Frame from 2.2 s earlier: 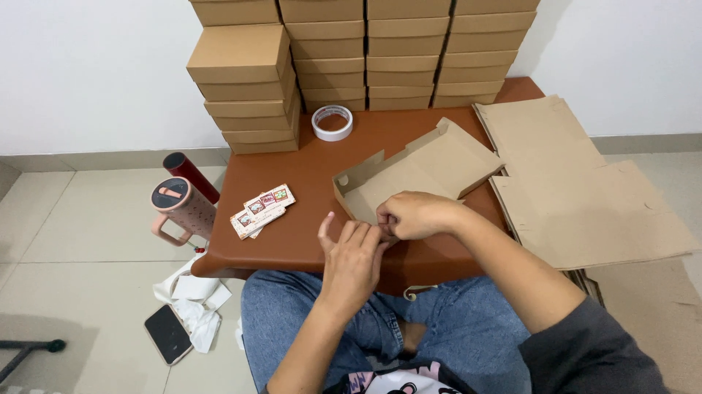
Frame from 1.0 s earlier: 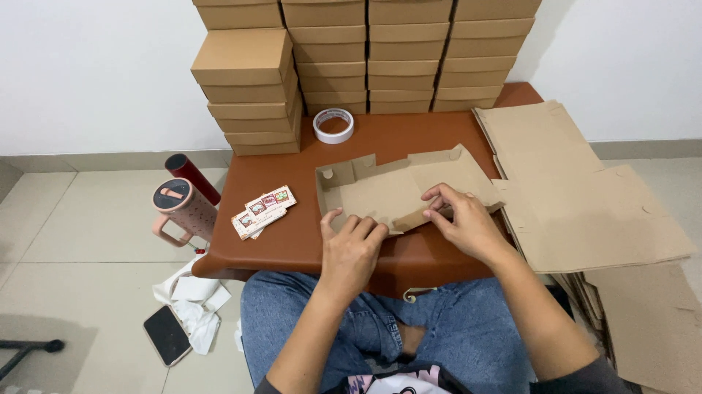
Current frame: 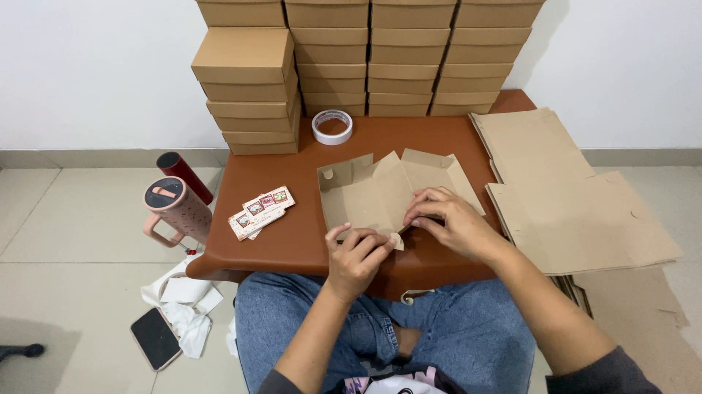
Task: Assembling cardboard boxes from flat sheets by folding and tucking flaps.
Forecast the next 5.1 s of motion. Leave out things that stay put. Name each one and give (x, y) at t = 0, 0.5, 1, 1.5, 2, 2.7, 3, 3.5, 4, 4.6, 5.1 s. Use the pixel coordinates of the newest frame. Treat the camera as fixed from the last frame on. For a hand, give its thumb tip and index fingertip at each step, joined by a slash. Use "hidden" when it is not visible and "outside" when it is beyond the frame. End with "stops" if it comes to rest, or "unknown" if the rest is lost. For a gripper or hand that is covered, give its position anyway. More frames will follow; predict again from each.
brown cardboard box with hinged lid: (395, 197) (387, 195) (384, 195) (388, 193) (391, 192) (386, 188) (404, 193) (409, 199) (381, 187) (398, 193) (413, 198)
left hand: (391, 237)/(389, 247) (387, 243)/(386, 250) (387, 242)/(387, 248) (385, 244)/(386, 249) (387, 243)/(386, 248) (385, 236)/(382, 246) (381, 239)/(383, 223) (383, 234)/(380, 229) (383, 235)/(385, 231) (385, 252)/(397, 244) (365, 236)/(389, 217)
right hand: (415, 223)/(409, 223) (393, 227)/(391, 229) (388, 230)/(393, 233) (386, 230)/(393, 230) (386, 230)/(394, 231) (396, 229)/(394, 234) (397, 224)/(389, 227) (402, 218)/(384, 220) (408, 224)/(396, 230) (435, 249)/(424, 252) (446, 243)/(433, 234)

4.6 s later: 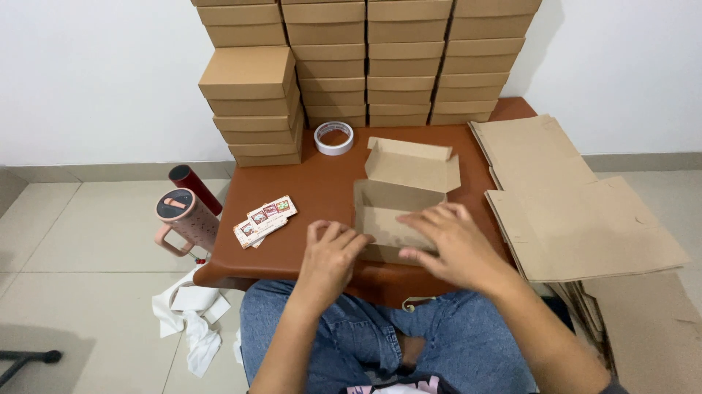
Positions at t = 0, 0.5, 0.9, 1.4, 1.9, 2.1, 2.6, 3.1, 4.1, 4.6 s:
brown cardboard box with hinged lid: (406, 200) (421, 205) (414, 206) (412, 209) (416, 210) (416, 209) (417, 206) (416, 207) (409, 207) (405, 205)
left hand: (392, 259)/(404, 251) (373, 242)/(397, 223) (395, 233)/(392, 231) (397, 235)/(396, 226) (409, 240)/(407, 241) (416, 239)/(413, 240) (421, 240)/(415, 241) (421, 240)/(416, 240) (411, 258)/(421, 242) (405, 243)/(408, 240)
right hand: (443, 256)/(432, 259) (454, 250)/(441, 241) (440, 258)/(435, 265) (441, 261)/(435, 269) (427, 256)/(425, 263) (426, 252)/(425, 261) (430, 253)/(430, 260) (426, 252)/(427, 261) (429, 244)/(429, 254) (423, 234)/(421, 238)

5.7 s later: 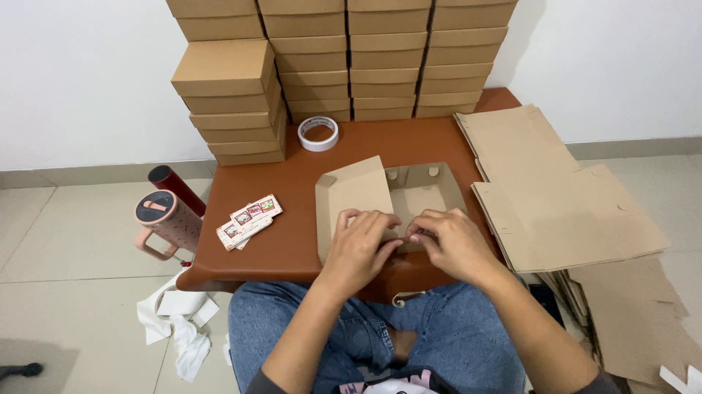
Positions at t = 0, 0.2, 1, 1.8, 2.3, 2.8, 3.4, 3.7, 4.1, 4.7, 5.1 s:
left hand: (395, 245)/(396, 226) (359, 250)/(357, 232) (366, 270)/(364, 266) (359, 262)/(362, 259) (357, 264)/(359, 265) (358, 264)/(359, 264) (361, 267)/(362, 253) (360, 280)/(365, 256) (367, 277)/(372, 253) (372, 274)/(377, 256) (370, 271)/(379, 255)
right hand: (417, 238)/(415, 239) (413, 241)/(413, 243) (392, 258)/(381, 254) (371, 269)/(374, 273) (370, 269)/(374, 274) (369, 271)/(373, 273) (372, 265)/(374, 272) (373, 274)/(376, 277) (385, 289)/(377, 286) stops

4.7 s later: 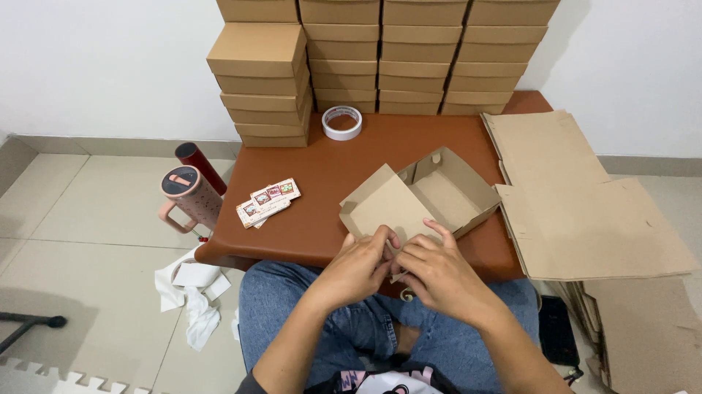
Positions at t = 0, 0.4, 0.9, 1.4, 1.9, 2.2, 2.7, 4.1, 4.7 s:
brown cardboard box with hinged lid: (419, 201) (419, 203) (425, 211) (420, 208) (428, 202) (428, 204) (421, 207) (413, 200) (407, 193)
left hand: (387, 266)/(393, 248) (385, 263)/(395, 247) (337, 239)/(361, 234) (387, 264)/(391, 265) (430, 260)/(431, 253) (429, 270)/(430, 266) (431, 272)/(435, 266) (432, 267)/(439, 252) (440, 246)/(439, 247)
right hand: (405, 279)/(396, 276) (401, 278)/(393, 274) (437, 285)/(436, 289) (498, 241)/(474, 234) (447, 271)/(447, 264) (447, 270)/(449, 268) (451, 262)/(454, 256) (449, 267)/(450, 269) (451, 257)/(450, 250)

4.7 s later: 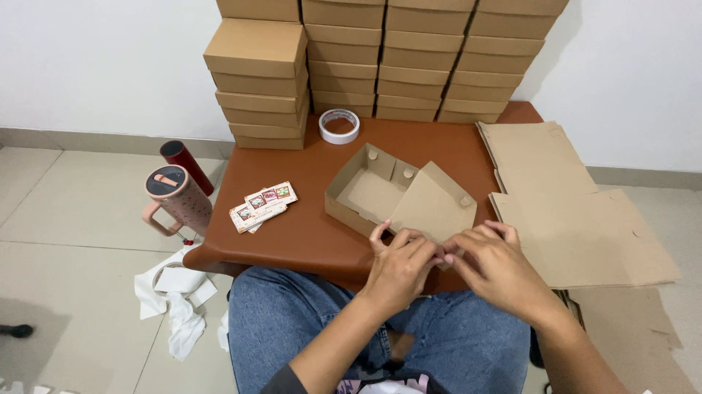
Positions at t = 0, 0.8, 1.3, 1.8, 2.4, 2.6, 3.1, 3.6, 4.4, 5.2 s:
brown cardboard box with hinged lid: (401, 201) (391, 196) (399, 182) (399, 182) (399, 182) (399, 182) (399, 182) (403, 185) (403, 206) (400, 202)
small printed picture card: (267, 201) (267, 201) (267, 201) (261, 197) (378, 197) (387, 204) (385, 204) (391, 204) hidden hidden
left hand: (438, 256)/(437, 257) (405, 250)/(404, 246) (291, 229)/(288, 216) (248, 218)/(237, 200) (353, 200)/(346, 199) (366, 196)/(362, 184) (366, 199)/(367, 202) (369, 147)/(351, 145) (346, 199)/(372, 172) (357, 227)/(362, 206)
right hand: (448, 267)/(447, 260) (445, 221)/(440, 188) (390, 234)/(396, 208) (303, 201)/(273, 179) (400, 218)/(393, 188) (411, 220)/(406, 199) (411, 218)/(403, 203) (448, 159)/(454, 160) (460, 212)/(439, 185) (443, 240)/(444, 215)

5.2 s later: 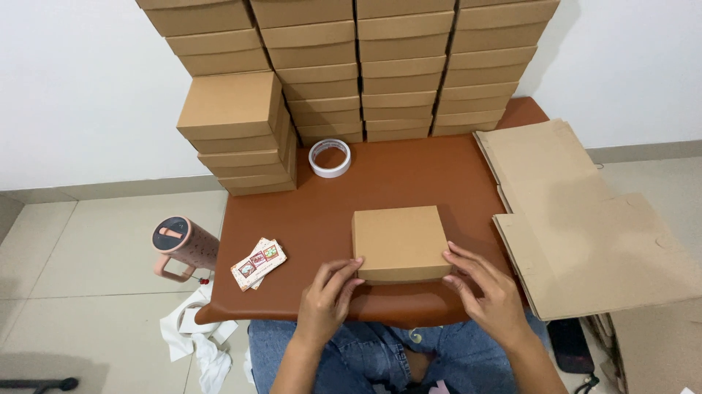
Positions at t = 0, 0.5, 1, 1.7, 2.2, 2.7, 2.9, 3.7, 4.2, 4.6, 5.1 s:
brown cardboard box with hinged lid: (400, 243) (400, 242) (382, 230) (208, 75) (210, 72) (217, 77) stops
flat die-cut cardboard sheet: (579, 223) (579, 223) (579, 223) (579, 223) (579, 223) (579, 223) (579, 223) (596, 230) (592, 218) (572, 221) (394, 247)
left hand: (358, 279)/(359, 259) (362, 283)/(360, 266) (341, 269)/(328, 248) (152, 94)/(129, 72) (162, 99)/(132, 70) (411, 268)/(410, 239) (422, 271)/(421, 241) (426, 272)/(426, 245) (423, 272)/(421, 245) (409, 263)/(401, 228) (336, 320)/(339, 316)
right hand: (450, 280)/(448, 254) (451, 278)/(450, 258) (420, 272)/(426, 253) (235, 90)/(233, 67) (242, 98)/(239, 67) (419, 277)/(420, 245) (463, 302)/(464, 272) (569, 304)/(575, 280) (606, 280)/(606, 284) (614, 284)/(604, 269) (370, 310)/(359, 293)

